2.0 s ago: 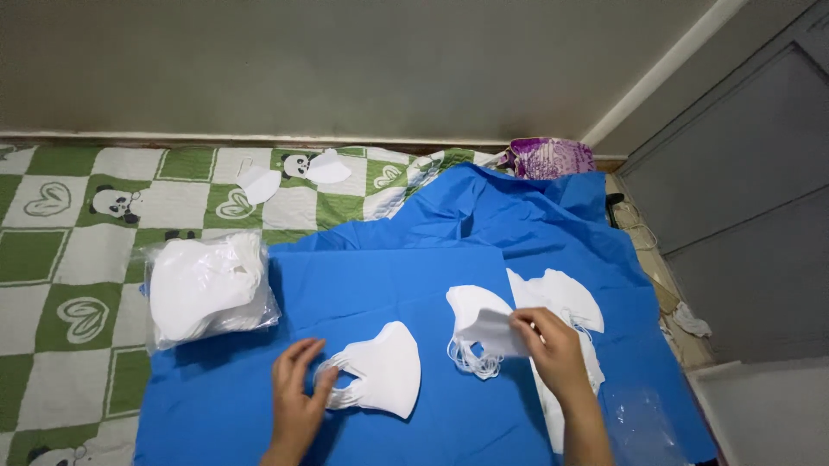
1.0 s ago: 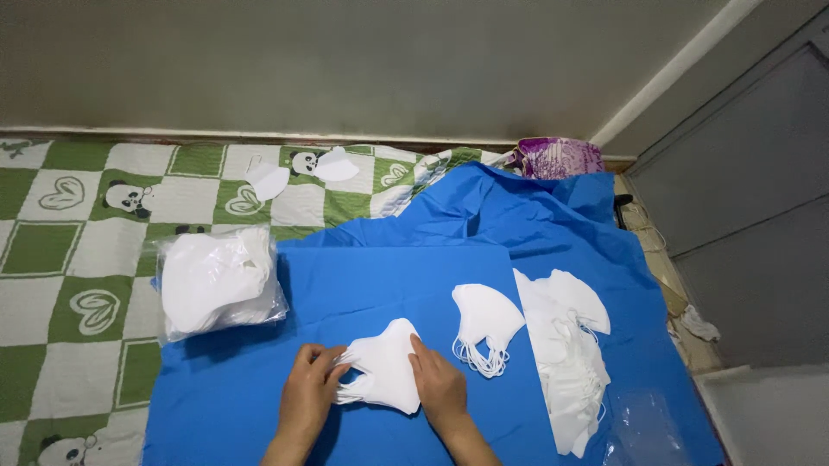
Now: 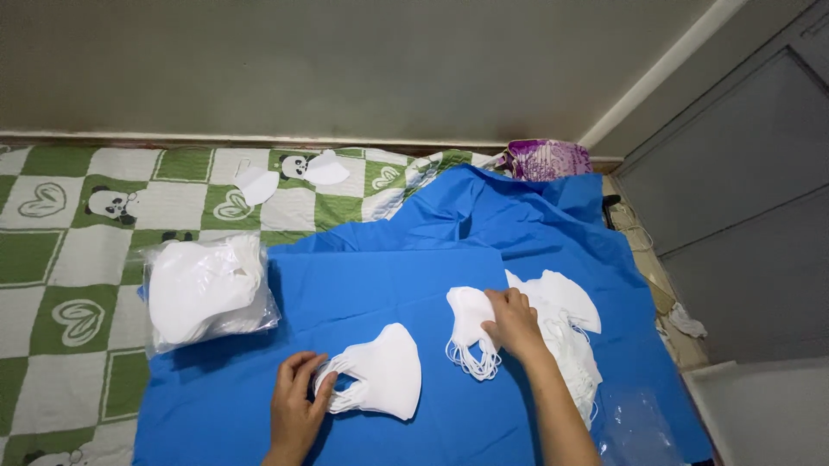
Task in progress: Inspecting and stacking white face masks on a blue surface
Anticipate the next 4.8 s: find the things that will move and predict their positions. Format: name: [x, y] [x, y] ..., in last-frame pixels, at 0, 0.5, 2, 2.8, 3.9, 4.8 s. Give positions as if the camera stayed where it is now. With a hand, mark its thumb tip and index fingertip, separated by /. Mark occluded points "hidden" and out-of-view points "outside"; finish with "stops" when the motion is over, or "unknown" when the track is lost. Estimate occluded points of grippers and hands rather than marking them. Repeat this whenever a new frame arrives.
white face mask: [474, 313] [474, 316] [389, 377] [381, 367] stops
white face mask: hidden hidden [481, 316] [473, 312] [497, 328] [415, 382]
white face mask: hidden hidden hidden hidden [498, 333] [459, 384]
left hand: [331, 376]/[325, 356] [333, 378]/[326, 357] [343, 375]/[341, 361] [329, 378]/[324, 356] [328, 377]/[320, 354] [393, 389]/[398, 365]
right hand: [485, 326]/[487, 293] [484, 327]/[486, 289] [421, 365]/[426, 340] [484, 323]/[493, 284] [513, 336]/[511, 321] [470, 368]/[468, 359]

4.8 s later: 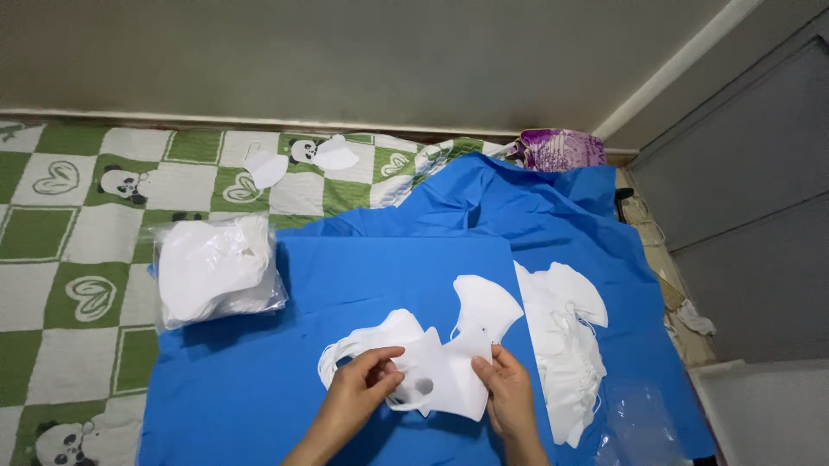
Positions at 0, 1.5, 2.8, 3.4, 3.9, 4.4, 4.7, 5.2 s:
stack of white face masks: [376, 349] [376, 349] [394, 377] [399, 364] [402, 374] [401, 372] [406, 374] [403, 392]
white face mask: [420, 370] [394, 379] [401, 366] hidden hidden hidden hidden hidden
white face mask: [464, 374] [484, 334] [494, 332] stops
left hand: [398, 376]/[404, 353] [383, 366]/[370, 372] [399, 377]/[386, 345] [392, 390]/[383, 342] [401, 392]/[386, 347] [400, 397]/[385, 351] [397, 377]/[391, 358] [410, 398]/[375, 359]
right hand: [475, 359]/[473, 350] [464, 327]/[466, 307] [404, 375]/[434, 334] [400, 394]/[428, 339] [393, 419]/[413, 339] [411, 403]/[434, 339] [394, 405]/[401, 347] [410, 380]/[406, 363]

